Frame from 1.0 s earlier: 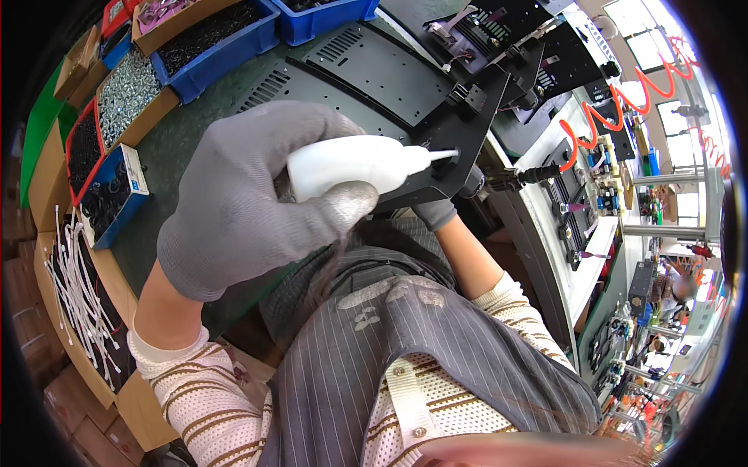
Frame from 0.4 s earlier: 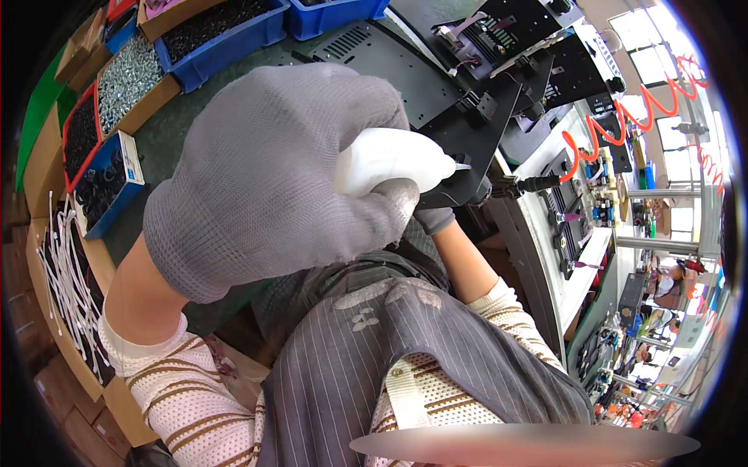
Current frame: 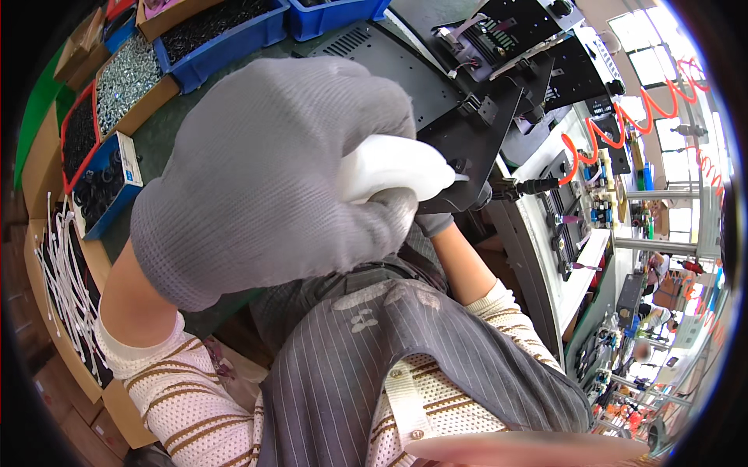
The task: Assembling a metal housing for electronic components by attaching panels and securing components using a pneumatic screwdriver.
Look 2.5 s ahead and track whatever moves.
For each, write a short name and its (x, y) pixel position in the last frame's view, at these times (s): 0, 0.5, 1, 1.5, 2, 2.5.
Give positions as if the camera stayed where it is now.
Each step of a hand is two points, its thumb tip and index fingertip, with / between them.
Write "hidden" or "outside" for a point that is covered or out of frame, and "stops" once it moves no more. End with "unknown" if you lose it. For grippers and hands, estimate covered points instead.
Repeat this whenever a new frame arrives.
white plastic glue bottle: (392, 167) (396, 158) (387, 141) (380, 75) (484, 56) (494, 56)
black bent metal housing panel: (456, 146) (454, 147) (448, 151) (401, 167) (381, 172) (373, 182)
left hand: (365, 184)/(393, 149) (377, 176)/(402, 138) (372, 157)/(406, 122) (381, 100)/(394, 68) (488, 65)/(483, 51) (502, 75)/(488, 49)
right hand: (397, 177)/(410, 153) (402, 178)/(415, 153) (399, 176)/(412, 151) (400, 176)/(416, 158) (394, 179)/(403, 165) (391, 183)/(397, 171)

